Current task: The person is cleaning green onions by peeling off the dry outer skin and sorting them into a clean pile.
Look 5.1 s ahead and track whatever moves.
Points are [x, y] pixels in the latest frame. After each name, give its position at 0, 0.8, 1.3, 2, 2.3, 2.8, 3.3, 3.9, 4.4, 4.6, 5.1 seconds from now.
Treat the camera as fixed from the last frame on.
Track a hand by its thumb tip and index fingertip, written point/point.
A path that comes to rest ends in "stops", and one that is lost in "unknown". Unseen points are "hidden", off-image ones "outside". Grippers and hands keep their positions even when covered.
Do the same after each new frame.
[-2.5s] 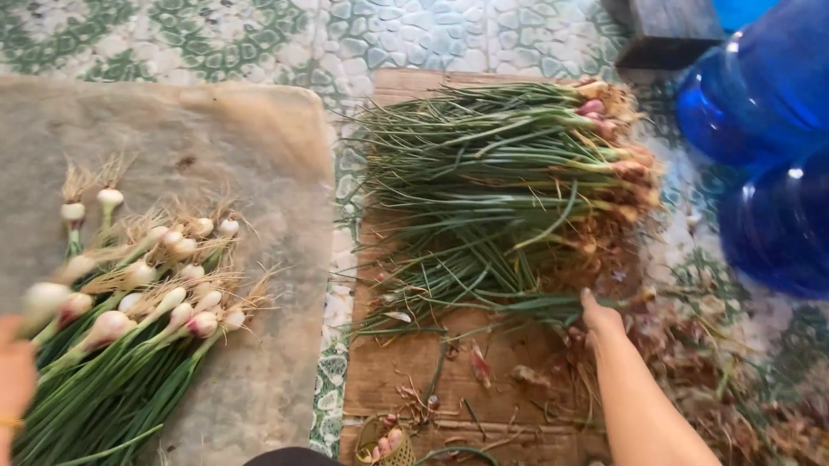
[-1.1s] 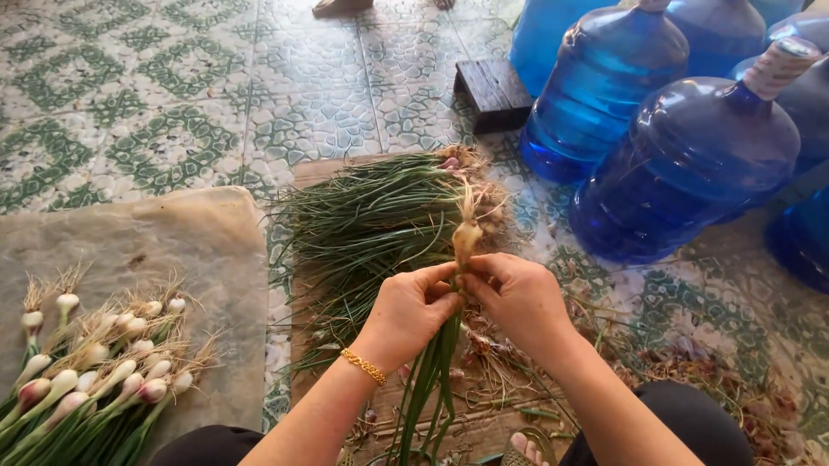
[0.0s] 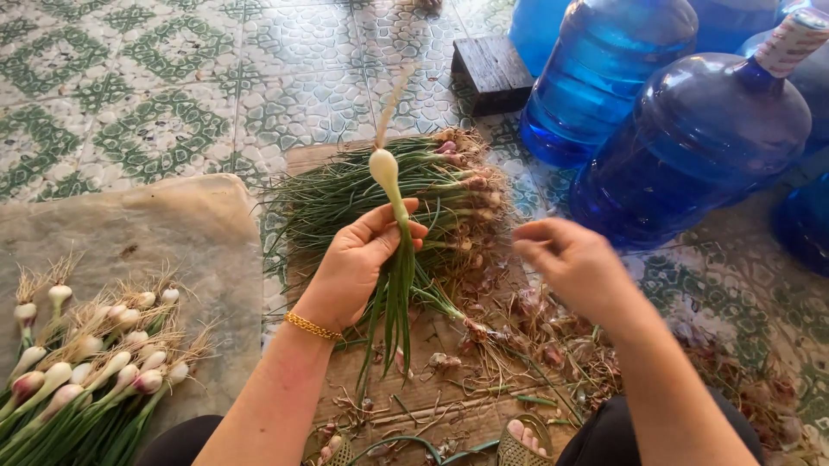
green onion with oval pale bulb: [403, 252] [318, 213] [166, 185] [85, 227] [89, 225] hidden hidden hidden hidden hidden hidden
green onion with large round bulb: [434, 295] [434, 295] [434, 295] [434, 295] [434, 295] [434, 295] [449, 287] [430, 296] [423, 287] [422, 290] [434, 299]
left hand: [399, 227]/[413, 203] [276, 167]/[260, 136] [67, 126]/[26, 90] outside outside unknown
right hand: [521, 256]/[513, 240] [449, 273]/[439, 277] [481, 266]/[502, 296] [298, 323]/[290, 306] [305, 329]/[301, 324] [376, 332]/[397, 363] [483, 326]/[494, 311] [485, 316]/[485, 329] [532, 243]/[532, 234] [469, 272]/[481, 246] [488, 247]/[488, 247]

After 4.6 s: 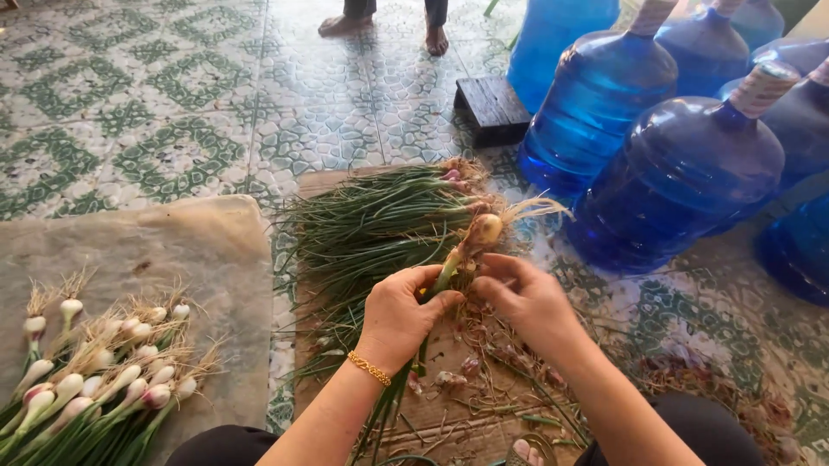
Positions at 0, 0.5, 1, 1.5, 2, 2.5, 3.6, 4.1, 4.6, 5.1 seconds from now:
green onion with large round bulb: [430, 300] [441, 307] [440, 313] [449, 322] [444, 322] [448, 323] [448, 327] [461, 330] [452, 318] [448, 329]
left hand: [461, 300]/[450, 275] [453, 298]/[458, 294] [445, 297]/[456, 284] [456, 312]/[472, 296] [461, 315]/[469, 280] [465, 318]/[472, 283] [460, 309]/[470, 300] [465, 314]/[485, 313] [450, 290]/[472, 286] [462, 317]/[471, 278]
right hand: [476, 282]/[486, 259] [493, 259]/[493, 259] [554, 251]/[569, 281] [480, 278]/[474, 274] [478, 281]/[476, 271] [481, 283]/[475, 274] [533, 266]/[523, 258] [487, 285]/[484, 285] [572, 276]/[573, 280] [479, 289]/[473, 292]

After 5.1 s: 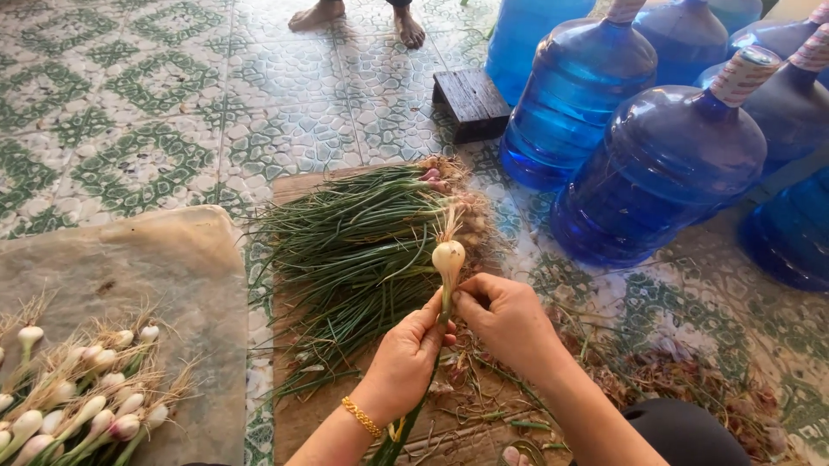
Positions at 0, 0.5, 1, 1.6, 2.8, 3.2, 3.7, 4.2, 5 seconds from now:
green onion with large round bulb: [430, 347] [436, 344] [416, 328] [408, 326] [401, 308] [394, 286] [338, 253] [350, 248] [362, 261]
left hand: [445, 332]/[453, 289] [439, 323]/[455, 285] [413, 295]/[430, 270] [396, 279]/[403, 245] [379, 258]/[382, 238] [376, 246]/[368, 228] [298, 222]/[285, 208] [298, 228]/[287, 213] [315, 236]/[301, 212]
right hand: [461, 302]/[456, 305] [451, 296]/[455, 300] [617, 222]/[608, 229] [428, 256]/[438, 260] [526, 324]/[535, 320] [417, 300]/[407, 280] [486, 332]/[483, 326] [531, 345]/[524, 332] [462, 300]/[446, 286]

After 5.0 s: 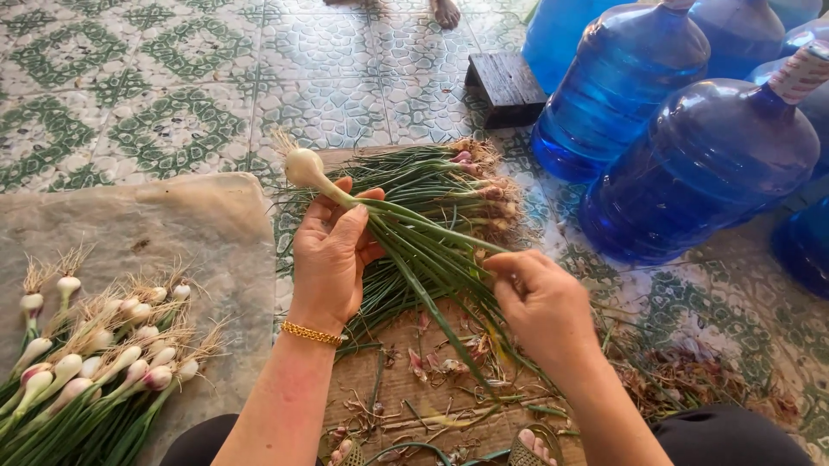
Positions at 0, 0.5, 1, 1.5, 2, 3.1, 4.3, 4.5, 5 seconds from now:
green onion with large round bulb: [404, 236] [409, 255] [423, 261] [293, 190] [288, 192] [97, 191] hidden hidden hidden
green onion with brownish skin: hidden hidden hidden hidden hidden hidden [455, 212] [455, 194] [495, 236]
left hand: [360, 207]/[346, 183] [374, 218]/[366, 185] [385, 215]/[373, 188] [214, 171]/[186, 154] [196, 170]/[162, 155] [33, 161]/outside unknown
right hand: [502, 282]/[486, 267] [483, 273]/[465, 275] [509, 253]/[503, 258] [752, 273]/[780, 271] [418, 338]/[429, 312] [501, 333]/[510, 353] [492, 220]/[503, 213] [518, 196]/[520, 183] [570, 230]/[570, 195]

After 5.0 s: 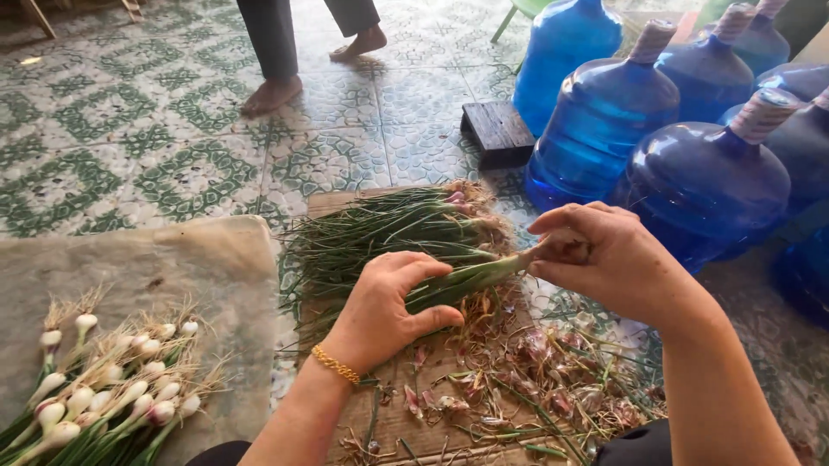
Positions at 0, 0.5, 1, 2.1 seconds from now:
green onion with brownish skin: [464, 278] [446, 289] [443, 296] [431, 309]
left hand: [461, 317]/[450, 270] [436, 284]/[437, 267] [411, 317]/[429, 281] [444, 302]/[447, 285]
right hand: [536, 271]/[532, 238] [508, 284]/[503, 258] [521, 277]/[516, 247] [478, 256]/[497, 226]

